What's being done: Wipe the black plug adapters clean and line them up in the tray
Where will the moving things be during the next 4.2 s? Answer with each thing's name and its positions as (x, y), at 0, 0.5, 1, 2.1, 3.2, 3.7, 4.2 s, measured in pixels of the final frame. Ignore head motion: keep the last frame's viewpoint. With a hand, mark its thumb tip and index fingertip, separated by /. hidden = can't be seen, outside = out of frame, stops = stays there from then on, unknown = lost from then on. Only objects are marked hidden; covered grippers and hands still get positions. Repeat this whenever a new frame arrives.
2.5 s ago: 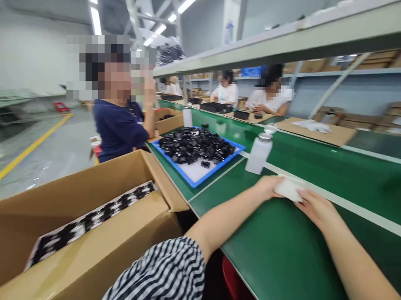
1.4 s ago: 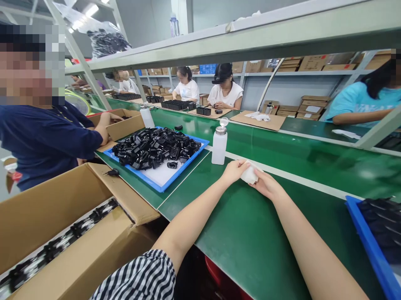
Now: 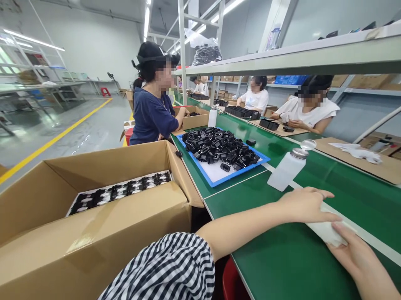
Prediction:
stack of white wipes: (327, 228) (330, 227) (325, 225) (364, 233) (300, 138) (309, 142) (304, 141)
black plug cap: (178, 154) (178, 154) (183, 143) (217, 175) stops
left hand: (334, 216)/(330, 197) (170, 158)/(168, 155) (184, 147)/(185, 144) (337, 217)/(334, 218) (325, 224)/(331, 231) unknown
right hand: (329, 219)/(329, 212) (328, 220)/(328, 212) (324, 220)/(325, 212) (372, 232)/(376, 227) (294, 145)/(301, 133) (312, 150)/(307, 135) (305, 151)/(309, 139)

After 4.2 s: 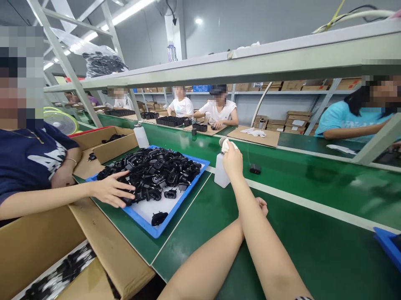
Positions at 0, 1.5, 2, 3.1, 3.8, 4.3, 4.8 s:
stack of white wipes: (225, 145) hidden (352, 184) (248, 163) (245, 166) (276, 199) (246, 220)
white pump dispenser bottle: (221, 169) (221, 169) (221, 169) (239, 187) (240, 189) stops
black adapter body: (255, 169) (305, 184) (259, 217) (251, 220) stops
left hand: (266, 208)/(267, 208) (304, 190)/(289, 177) (263, 223)/(258, 214) (253, 195)/(235, 181) (254, 197)/(236, 181) (238, 217)/(229, 203) (248, 227)/(242, 221)

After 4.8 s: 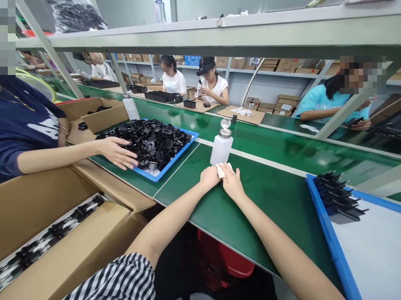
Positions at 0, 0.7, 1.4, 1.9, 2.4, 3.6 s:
stack of white wipes: (222, 170) (251, 179) (252, 173) stops
black plug cap: hidden (157, 164) (156, 160) (232, 165) (251, 171) (240, 171)
left hand: (224, 175)/(220, 172) (158, 168)/(157, 162) (161, 165)/(155, 151) (238, 177)/(240, 165) (229, 176)/(226, 164) (233, 179)/(233, 168)
right hand: (226, 174)/(217, 164) (253, 174)/(256, 163) (258, 171)/(262, 161) (235, 174)/(226, 167) (244, 166)/(248, 166) (238, 174)/(236, 169)

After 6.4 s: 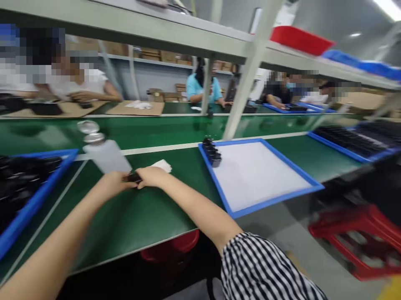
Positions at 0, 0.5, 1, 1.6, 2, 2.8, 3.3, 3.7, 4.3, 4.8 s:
stack of white wipes: (162, 166) (162, 166) (158, 171) (157, 170) (152, 172) (128, 172) stops
single white wipe: hidden hidden hidden hidden (154, 165) (131, 171) (127, 167) (130, 168) (136, 165) (138, 166)
black adapter body: hidden (218, 170) (205, 168) stops

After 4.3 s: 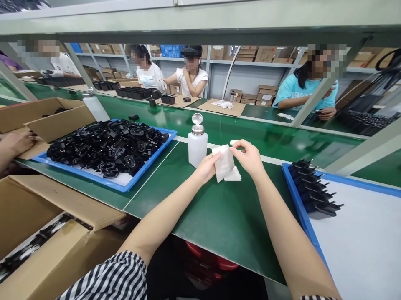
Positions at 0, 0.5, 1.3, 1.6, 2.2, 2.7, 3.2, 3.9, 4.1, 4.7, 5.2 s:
single white wipe: (223, 163) (223, 163) (225, 165) (225, 165) (225, 167) (225, 169) (224, 168) (222, 170) (221, 172) (222, 173) (223, 235)
left hand: (221, 151)/(228, 148) (225, 158)/(222, 150) (225, 160)/(221, 158) (225, 158)/(224, 156) (224, 156)/(226, 155) (227, 159)/(227, 152) (227, 159)/(228, 154) (226, 157)/(226, 156) (225, 157)/(225, 157) (226, 159)/(224, 151) (211, 251)/(214, 254)
right hand: (231, 148)/(233, 151) (228, 151)/(232, 154) (229, 153)/(233, 155) (228, 154)/(232, 156) (229, 155)/(231, 158) (230, 157)/(234, 160) (231, 152)/(233, 155) (227, 153)/(230, 152) (226, 155)/(224, 147) (229, 158)/(230, 158) (235, 255)/(235, 262)

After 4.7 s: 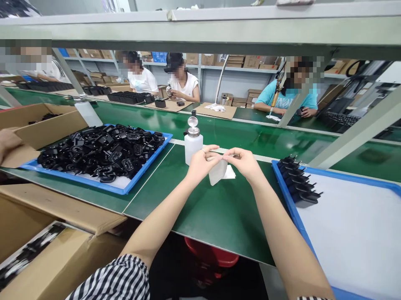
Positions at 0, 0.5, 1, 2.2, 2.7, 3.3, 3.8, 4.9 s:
single white wipe: (217, 171) (222, 228) (223, 232) (217, 217) (216, 217) (215, 217) (215, 217) (231, 245)
black adapter body: (186, 133) (186, 133) (186, 133) (186, 133) (186, 133) (226, 136) (227, 206) (234, 211)
black plug cap: hidden hidden hidden hidden hidden (191, 201) (179, 190) (180, 188)
left hand: (221, 158)/(219, 151) (211, 242)/(214, 245) (214, 223)/(215, 223) (229, 247)/(224, 210) (220, 243)/(221, 211) (213, 222)/(210, 201) (183, 204)/(184, 195) (231, 240)/(228, 215)
right hand: (223, 156)/(225, 157) (233, 244)/(233, 250) (233, 233)/(232, 238) (248, 168)/(248, 169) (229, 143)/(235, 140) (236, 143)/(238, 139) (226, 204)/(239, 190) (239, 254)/(221, 229)

